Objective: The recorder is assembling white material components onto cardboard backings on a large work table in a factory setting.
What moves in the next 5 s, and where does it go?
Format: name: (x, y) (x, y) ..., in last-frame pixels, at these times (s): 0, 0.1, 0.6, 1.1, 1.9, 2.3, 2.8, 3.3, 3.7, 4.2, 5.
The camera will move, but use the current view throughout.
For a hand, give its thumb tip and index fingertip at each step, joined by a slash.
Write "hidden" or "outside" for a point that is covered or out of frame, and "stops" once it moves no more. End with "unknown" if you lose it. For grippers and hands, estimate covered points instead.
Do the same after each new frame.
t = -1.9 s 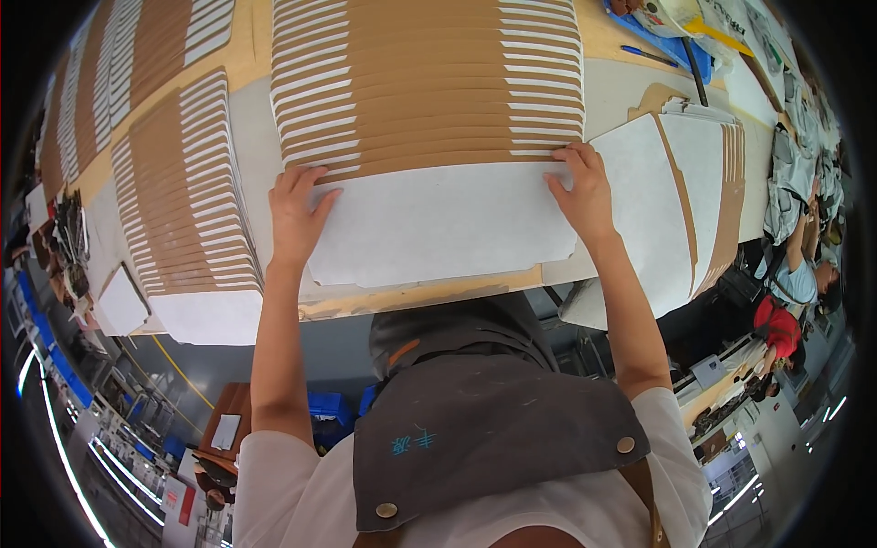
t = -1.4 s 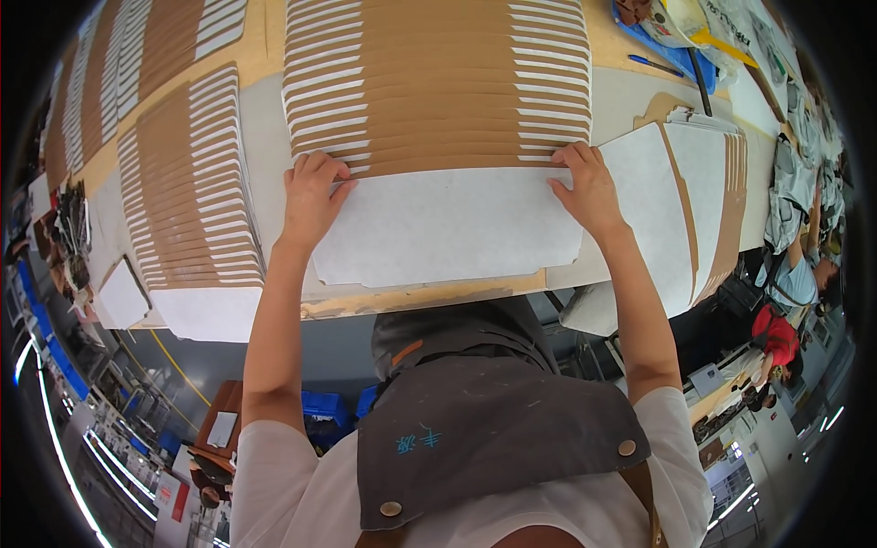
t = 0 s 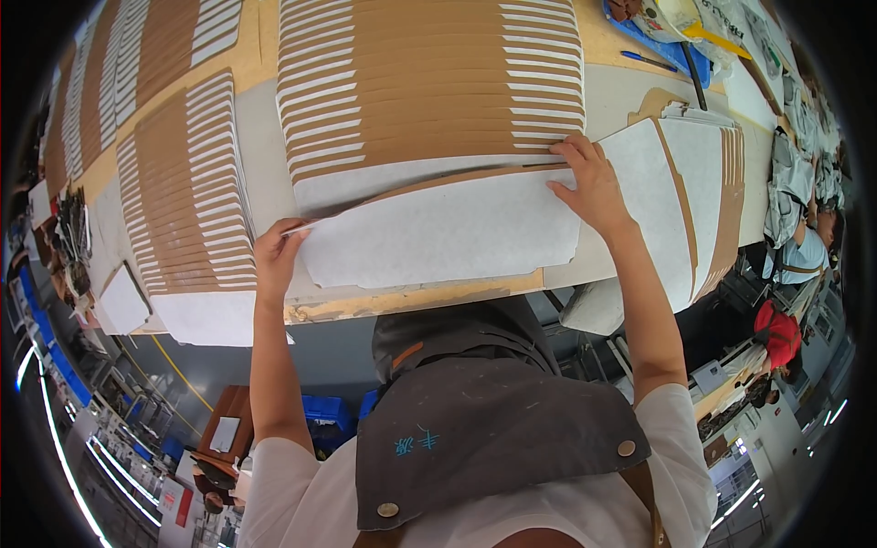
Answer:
white panel with brown edge: (438, 225) (438, 225) (445, 229) (442, 227) (450, 164) stops
bunch of white panels with brown edges: (650, 205) (650, 205) (650, 205) (650, 205) (638, 212) (650, 224) (665, 248) (546, 277) (476, 238) (473, 246) (473, 251)
left hand: (306, 227)/(304, 219) (305, 225)/(304, 218) (317, 210)/(304, 235) (311, 210)/(294, 236) (492, 157)/(499, 142) (621, 156)/(645, 140) (640, 165)/(647, 159) (393, 217)/(379, 183) (349, 199)/(341, 192) (356, 224)/(363, 209) (344, 209)/(345, 211)
right hand: (556, 181)/(560, 160) (558, 183)/(561, 163) (573, 176)/(576, 185) (567, 178)/(580, 191) (653, 202)/(667, 188) (648, 199)/(660, 184) (668, 258)/(673, 254) (601, 230)/(605, 227) (533, 187)/(536, 184) (508, 204)/(501, 177) (591, 211)/(589, 211)

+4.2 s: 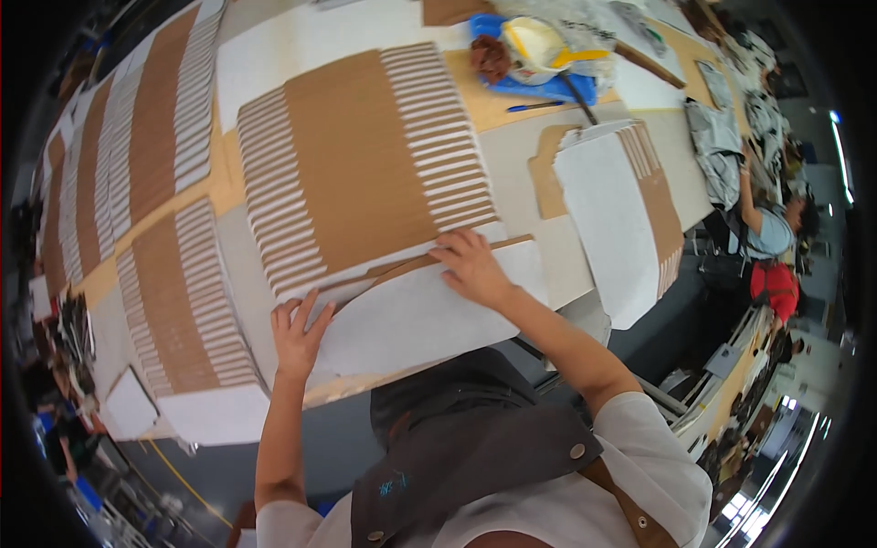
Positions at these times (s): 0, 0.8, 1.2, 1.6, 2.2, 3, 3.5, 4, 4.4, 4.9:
left hand: (326, 319)/(328, 305) (316, 309)/(317, 312) (320, 304)/(317, 309) (317, 306)/(312, 313) (313, 307)/(305, 315) (314, 309)/(308, 317) (313, 305)/(310, 315) (327, 300)/(320, 283) (319, 317)/(312, 330) (291, 320)/(290, 337)
right hand: (449, 275)/(436, 254) (527, 257)/(527, 259) (532, 253)/(531, 254) (532, 252)/(536, 253) (530, 251)/(538, 250) (529, 252)/(538, 253) (529, 253)/(537, 252) (523, 249)/(519, 232) (533, 261)/(537, 261) (506, 251)/(505, 251)

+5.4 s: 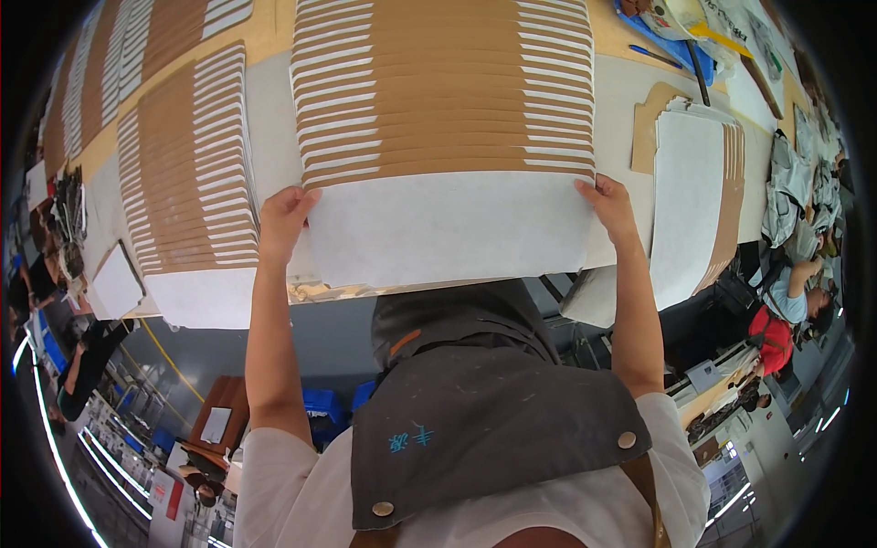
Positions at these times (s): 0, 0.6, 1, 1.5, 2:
left hand: (317, 190)/(312, 206) (321, 188)/(312, 207) (315, 190)/(309, 208) (321, 188)/(314, 204) (330, 190)/(315, 179)
right hand: (577, 183)/(576, 185) (577, 179)/(575, 185) (574, 182)/(589, 200) (574, 184)/(584, 198) (577, 178)/(589, 165)

